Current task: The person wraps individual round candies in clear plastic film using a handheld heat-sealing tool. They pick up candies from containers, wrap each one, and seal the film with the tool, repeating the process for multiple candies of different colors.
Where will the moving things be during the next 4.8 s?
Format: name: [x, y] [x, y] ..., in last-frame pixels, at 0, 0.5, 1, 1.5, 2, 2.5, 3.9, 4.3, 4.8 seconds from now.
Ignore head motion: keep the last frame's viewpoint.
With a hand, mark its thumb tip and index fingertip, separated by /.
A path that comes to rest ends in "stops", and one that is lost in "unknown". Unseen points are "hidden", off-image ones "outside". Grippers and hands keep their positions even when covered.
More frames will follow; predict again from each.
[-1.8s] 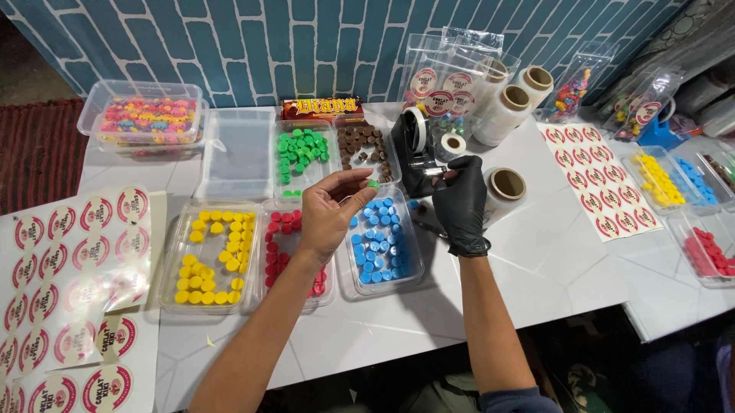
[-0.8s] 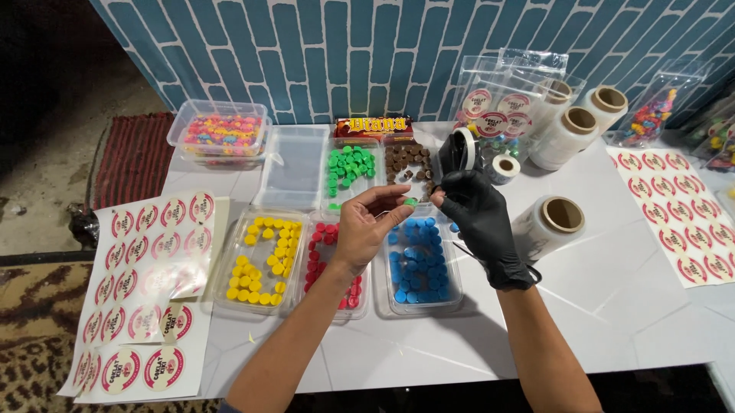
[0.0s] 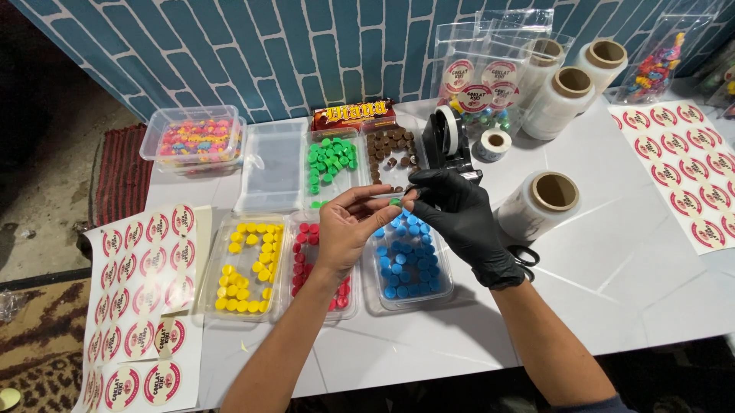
green round candy: [395, 202] [395, 205] [397, 208] [402, 215] [405, 213] [405, 210] [414, 223] [404, 214] [403, 212]
small clear plastic strip: [401, 197] [399, 200] [399, 205] [403, 212] [405, 210] [405, 208] hidden hidden hidden
left hand: [404, 209]/[389, 182] [407, 212]/[393, 189] [403, 215]/[394, 189] [399, 219]/[401, 198] [403, 219]/[401, 194] [405, 218]/[397, 192] [417, 232]/[393, 182] [410, 220]/[387, 181] [403, 215]/[386, 185]
right hand: [402, 206]/[409, 175] [398, 208]/[406, 178] [395, 222]/[401, 188] [395, 220]/[400, 198] [404, 213]/[404, 190] [403, 210]/[401, 190] [399, 197]/[396, 191] [404, 200]/[399, 195] [407, 195]/[397, 193]

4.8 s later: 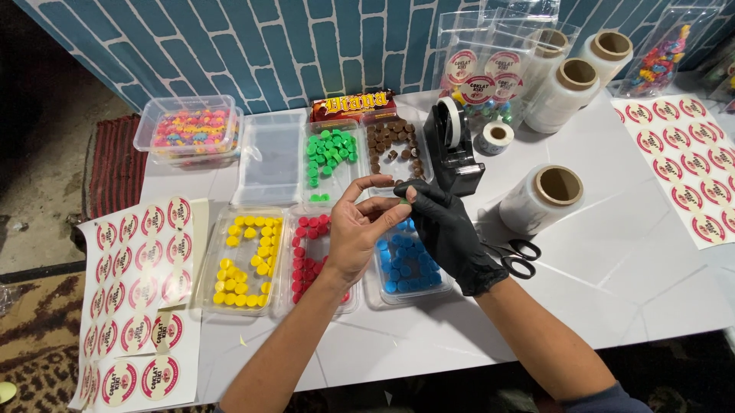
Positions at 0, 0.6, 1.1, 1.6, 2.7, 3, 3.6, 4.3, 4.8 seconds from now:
green round candy: [406, 205] [405, 202] [402, 200] [399, 196] [399, 200] [399, 200] [399, 200] [393, 198] [450, 192]
left hand: [407, 208]/[389, 178] [394, 203]/[400, 185] [392, 199]/[399, 180] [399, 190]/[398, 184] [396, 192]/[394, 196] [395, 195]/[391, 198] [394, 195]/[391, 197] [390, 198]/[388, 188] [379, 194]/[377, 179]
right hand: [410, 187]/[400, 185] [394, 209]/[397, 194] [392, 209]/[398, 190] [396, 202]/[401, 187] [398, 204]/[396, 188] [398, 204]/[397, 189] [398, 204]/[397, 188] [393, 208]/[392, 188] [448, 199]/[445, 185]

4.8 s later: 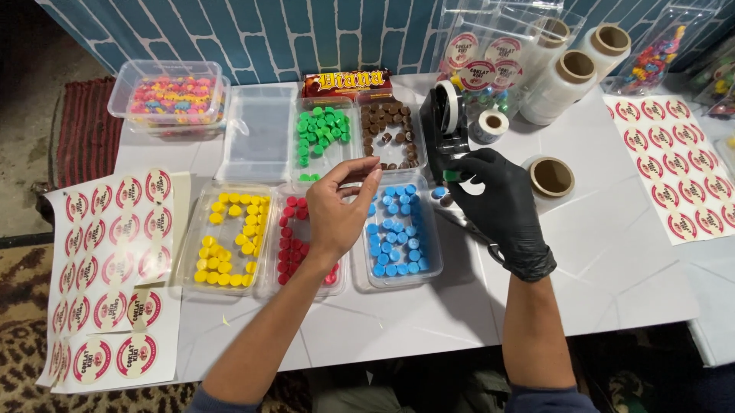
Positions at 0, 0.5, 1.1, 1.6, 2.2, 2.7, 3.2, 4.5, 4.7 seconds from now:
green round candy: [451, 176] [457, 189] [449, 191] [441, 191] [452, 198] stops
small clear plastic strip: hidden hidden hidden hidden hidden hidden hidden [468, 92] [464, 111]
left hand: [379, 173]/[377, 159] [380, 171]/[378, 158] [379, 173]/[378, 162] [374, 176]/[374, 163] [381, 177]/[382, 165] [387, 177]/[388, 164] [385, 177]/[386, 163] [414, 170]/[412, 144] [439, 167]/[419, 96]
right hand: [447, 183]/[446, 169] [448, 196]/[447, 187] [443, 205]/[441, 186] [443, 204]/[440, 186] [454, 172]/[461, 136] [443, 182]/[442, 139] [477, 146]/[479, 128] [471, 97]/[470, 79] [466, 114]/[460, 92]

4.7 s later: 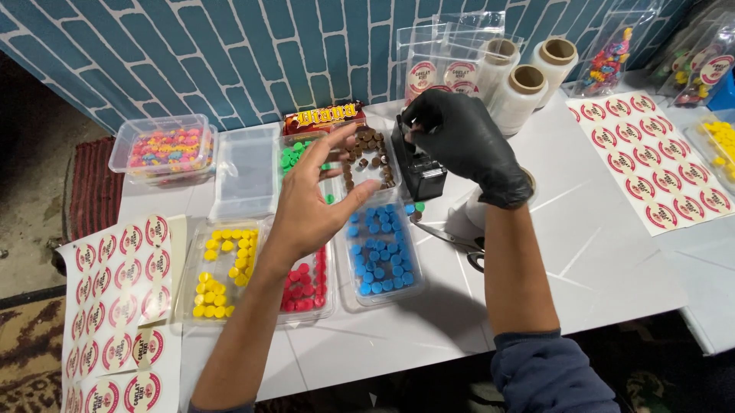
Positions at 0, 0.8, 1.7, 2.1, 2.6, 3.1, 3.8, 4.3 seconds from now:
red round candy: hidden hidden hidden hidden hidden [304, 206] [316, 163] [309, 173]
small clear plastic strip: [411, 133] [361, 180] [360, 167] [273, 168] [270, 165] [273, 156] [301, 156] [308, 161]
left hand: [380, 186]/[356, 126] [361, 210]/[368, 158] [346, 199]/[349, 172] [277, 182]/[262, 148] [277, 179]/[264, 143] [274, 179]/[260, 136] [301, 183]/[293, 134] [312, 189]/[305, 137]
right hand: [413, 135]/[405, 117] [368, 201]/[366, 183] [372, 153]/[374, 142] [317, 239]/[308, 239] [307, 252]/[303, 242] [304, 211]/[295, 201] [317, 163]/[318, 159] [302, 174]/[308, 159]

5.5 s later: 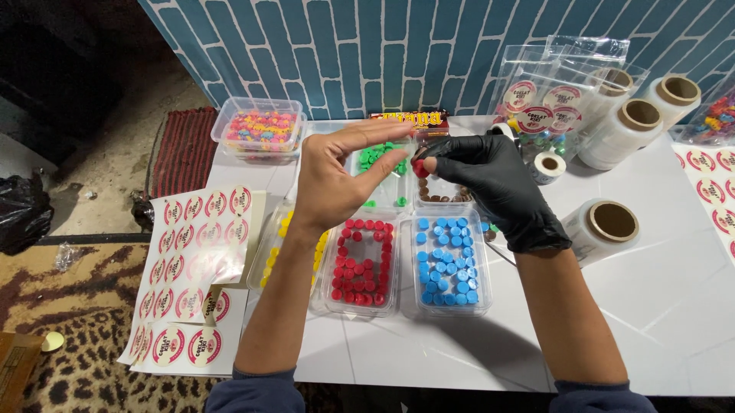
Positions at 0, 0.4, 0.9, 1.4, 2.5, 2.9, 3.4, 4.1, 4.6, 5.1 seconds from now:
red round candy: [419, 168] [425, 161] [419, 164] [420, 164] [424, 153] [424, 150] [427, 154] [419, 145] [426, 150] [414, 138]
small clear plastic strip: [413, 148] [418, 145] [424, 147] [424, 149] [425, 138] [426, 138] [428, 139] [426, 137] [423, 138] [418, 136]
left hand: [408, 156]/[411, 127] [412, 167]/[416, 126] [426, 172]/[429, 131] [425, 176]/[430, 131] [432, 165]/[392, 72] [431, 164]/[412, 101] [432, 166]/[423, 113] [431, 156]/[418, 114] [422, 150]/[420, 116] [419, 140]/[416, 121]
right hand: [419, 162]/[419, 154] [428, 162]/[430, 148] [416, 163]/[419, 147] [420, 166]/[424, 150] [433, 150]/[455, 126] [433, 148]/[451, 118] [425, 147]/[446, 107] [428, 144]/[437, 135] [442, 143]/[435, 129] [449, 171]/[419, 139]

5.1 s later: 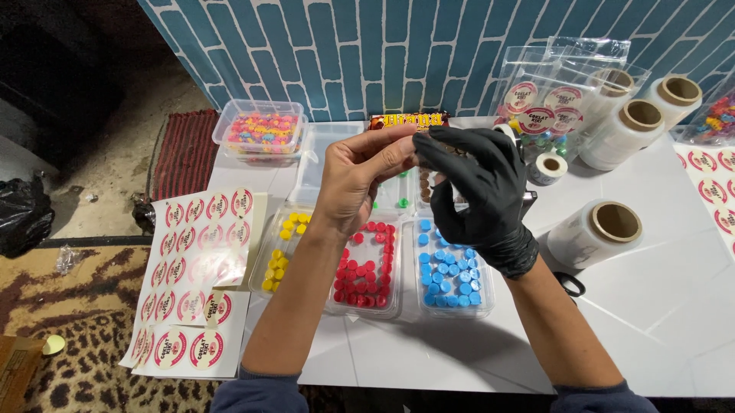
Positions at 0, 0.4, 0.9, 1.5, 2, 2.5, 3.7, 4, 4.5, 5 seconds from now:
red round candy: [409, 140] [400, 131] [401, 130] [402, 131] [414, 137] [411, 136] hidden hidden [421, 161] [421, 161]
small clear plastic strip: [413, 138] [409, 136] [411, 134] [412, 136] [423, 144] [424, 141] hidden hidden [424, 158] [412, 161]
left hand: [414, 143]/[411, 123] [402, 140]/[392, 112] [404, 139]/[394, 109] [406, 139]/[394, 113] [413, 141]/[406, 126] [409, 137]/[402, 127] [421, 144]/[416, 131] [430, 155]/[424, 136] [429, 171]/[425, 145] [426, 176]/[420, 111]
right hand: [445, 173]/[414, 141] [509, 128]/[473, 100] [504, 139]/[497, 129] [424, 161]/[446, 116] [424, 160]/[417, 160] [427, 159]/[417, 156] [423, 149]/[417, 152] [430, 148]/[433, 147] [431, 156]/[435, 150] [424, 166]/[434, 154]

